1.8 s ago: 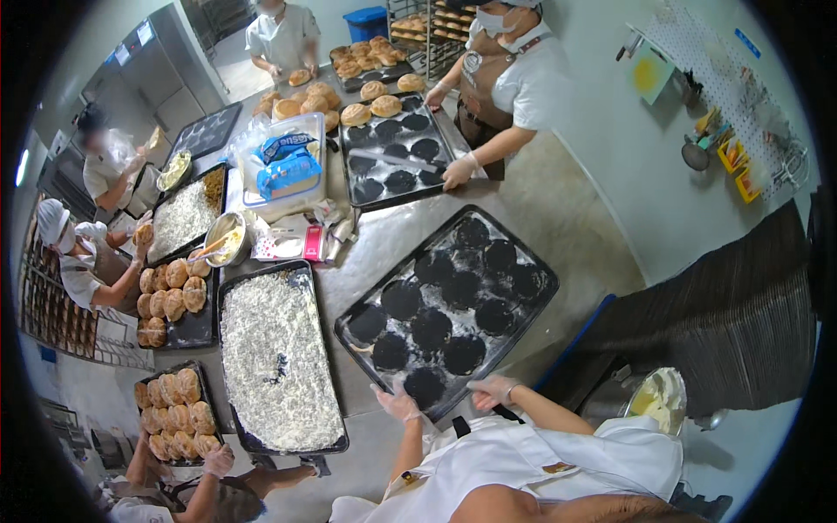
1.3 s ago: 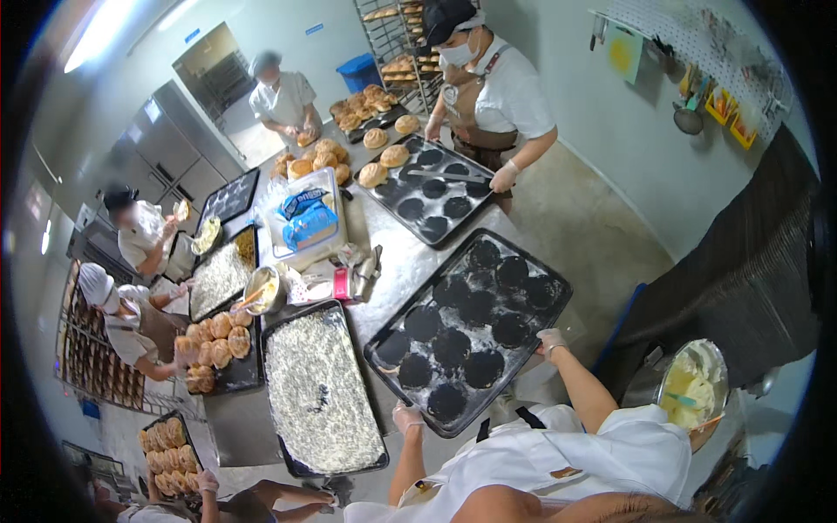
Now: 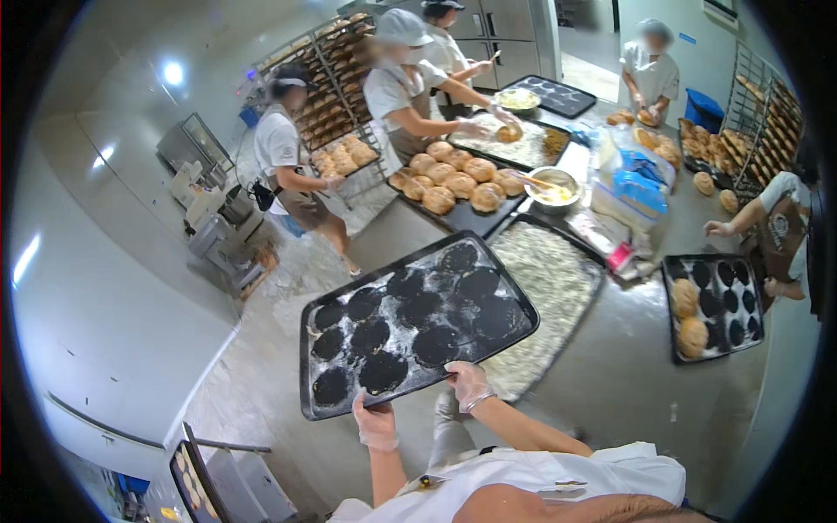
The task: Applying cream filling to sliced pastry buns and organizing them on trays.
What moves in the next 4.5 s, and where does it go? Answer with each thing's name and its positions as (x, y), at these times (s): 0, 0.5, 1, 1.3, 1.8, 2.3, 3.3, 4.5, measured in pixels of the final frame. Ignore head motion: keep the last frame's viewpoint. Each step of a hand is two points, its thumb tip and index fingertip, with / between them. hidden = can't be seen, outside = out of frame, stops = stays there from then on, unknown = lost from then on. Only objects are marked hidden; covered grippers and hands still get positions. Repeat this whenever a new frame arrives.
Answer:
empty black baking tray: (413, 324) (368, 278) (403, 259) (393, 247) stops
black baking tray with a few buns: (714, 305) (714, 305) (714, 305) (714, 305) (714, 305) (714, 305) (714, 322) (720, 312)
left hand: (360, 397)/(349, 391) (318, 301)/(317, 301) (364, 291)/(366, 287) (373, 285)/(384, 284) (505, 361)/(504, 343) (608, 430)/(609, 415) (638, 358)/(635, 360) (662, 375)/(656, 364)
right hand: (444, 366)/(443, 365) (374, 322)/(364, 327) (427, 342)/(416, 341) (505, 402)/(496, 397) (573, 490)/(568, 483) (606, 514)/(607, 509) (646, 499)/(642, 495) (648, 472)/(642, 469)

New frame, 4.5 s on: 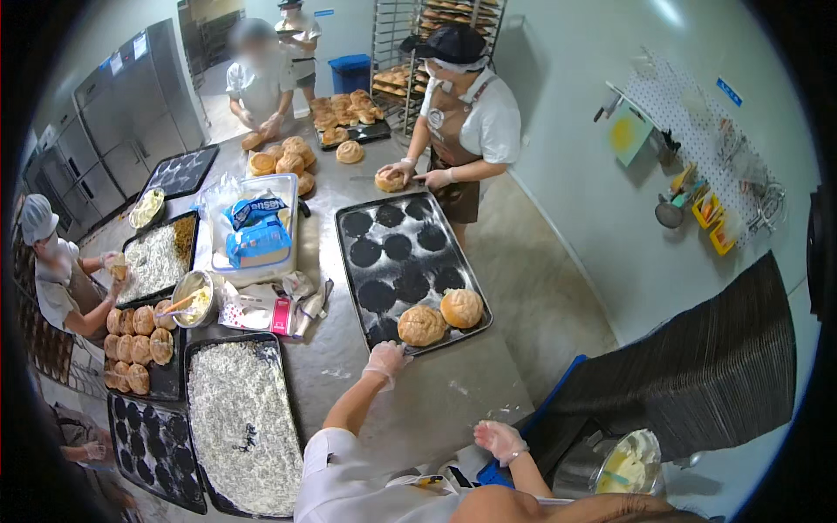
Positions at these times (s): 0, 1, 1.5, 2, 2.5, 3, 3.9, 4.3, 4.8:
black baking tray with a few buns: (411, 273) (400, 284) (398, 287) (398, 287) (398, 287) (398, 287) (398, 285) (392, 259) (386, 264)
left hand: (411, 357)/(398, 353) (432, 365)/(421, 365) (435, 379)/(428, 374) (371, 448)/(367, 448) (368, 448)/(362, 447) (376, 379)/(377, 379) (455, 334)/(455, 334) (448, 299)/(449, 306) (346, 369)/(362, 364)
right hand: (487, 424)/(481, 424) (508, 426)/(501, 427) (509, 432)/(504, 432) (428, 395)/(431, 396) (442, 411)/(442, 412) (471, 409)/(469, 408) (511, 433)/(508, 433) (527, 454)/(525, 454) (494, 384)/(487, 382)

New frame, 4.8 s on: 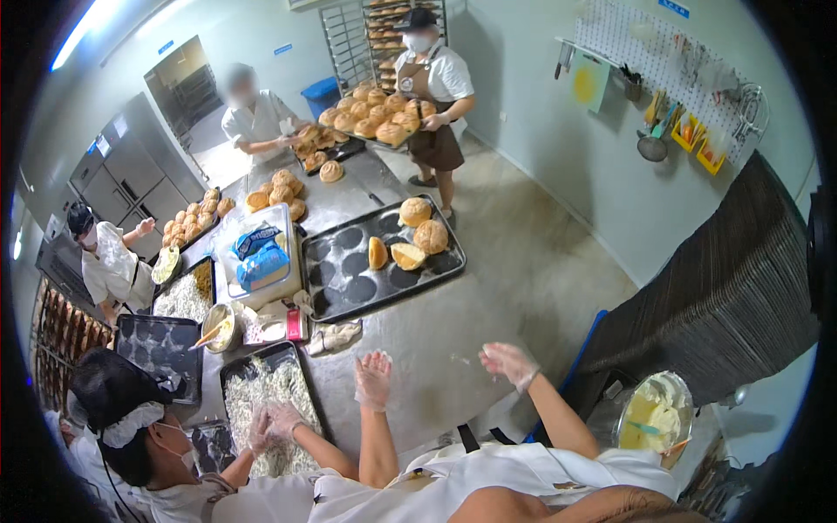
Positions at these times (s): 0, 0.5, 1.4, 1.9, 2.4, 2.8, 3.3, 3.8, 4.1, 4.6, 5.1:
black baking tray full of sliced buns: (375, 115) (375, 115) (475, 294) (420, 384) (432, 366) stops
sliced golden bun: hidden (417, 183) (417, 183) (417, 183) (424, 411) (441, 404) (558, 442) (580, 462) (576, 462) (621, 441) (606, 460)
teal spatula: (645, 428) (645, 428) (645, 428) (645, 428) (645, 428) (645, 428) (645, 428) (649, 427) (652, 427) (658, 426) (628, 448)
left hand: (354, 359)/(370, 353) (329, 291)/(345, 288) (421, 337)/(426, 336) (349, 428)/(354, 435) (423, 418)/(417, 417) (428, 411)/(419, 406) (556, 447)/(559, 421) (577, 468)/(570, 439) (558, 472)/(548, 442) (588, 417)/(608, 413) (552, 432)/(579, 422)
right hand: (488, 349)/(484, 350) (491, 277)/(486, 281) (538, 338)/(530, 333) (448, 431)/(441, 437) (428, 407)/(440, 394) (444, 410)/(453, 399) (575, 446)/(579, 435) (621, 435)/(622, 427) (616, 435)/(614, 432) (653, 452)/(649, 448) (639, 453)/(640, 437)

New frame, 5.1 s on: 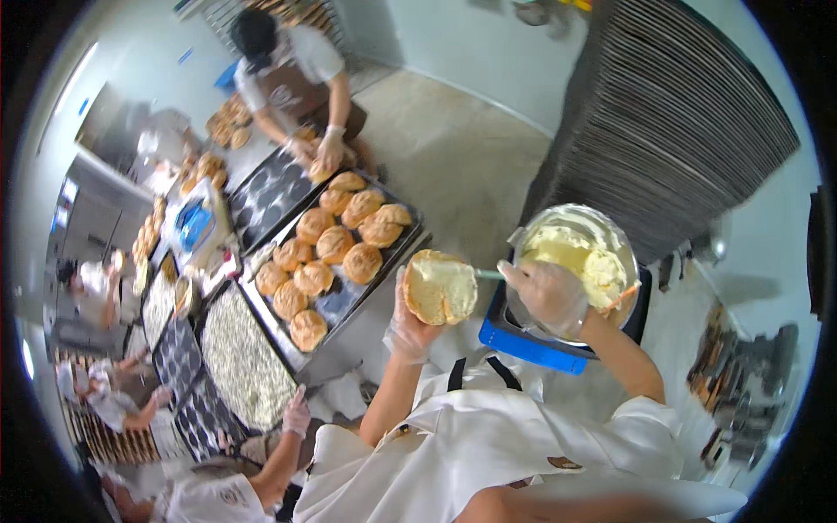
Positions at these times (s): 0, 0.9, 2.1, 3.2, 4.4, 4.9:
sliced golden bun: (439, 288) (234, 353) (211, 411) stops
sliced golden bun: (307, 329) (307, 329) (405, 273) (324, 297) (229, 371) hidden
sliced golden bun: (313, 277) (313, 277) (313, 277) (313, 277) (311, 280) (342, 262)
teal spatula: (477, 275) (351, 258) (427, 232) (326, 294) (317, 257) (392, 223)
left hand: (401, 274)/(433, 260) (249, 357)/(238, 363) (365, 267)/(406, 252) (304, 301)/(321, 280) (310, 277)/(306, 276) (354, 281)/(329, 252)
right hand: (521, 290)/(510, 267) (370, 281)/(371, 285) (450, 270)/(449, 254) (376, 289)/(350, 277) (329, 272)/(333, 268) (394, 262)/(384, 266)

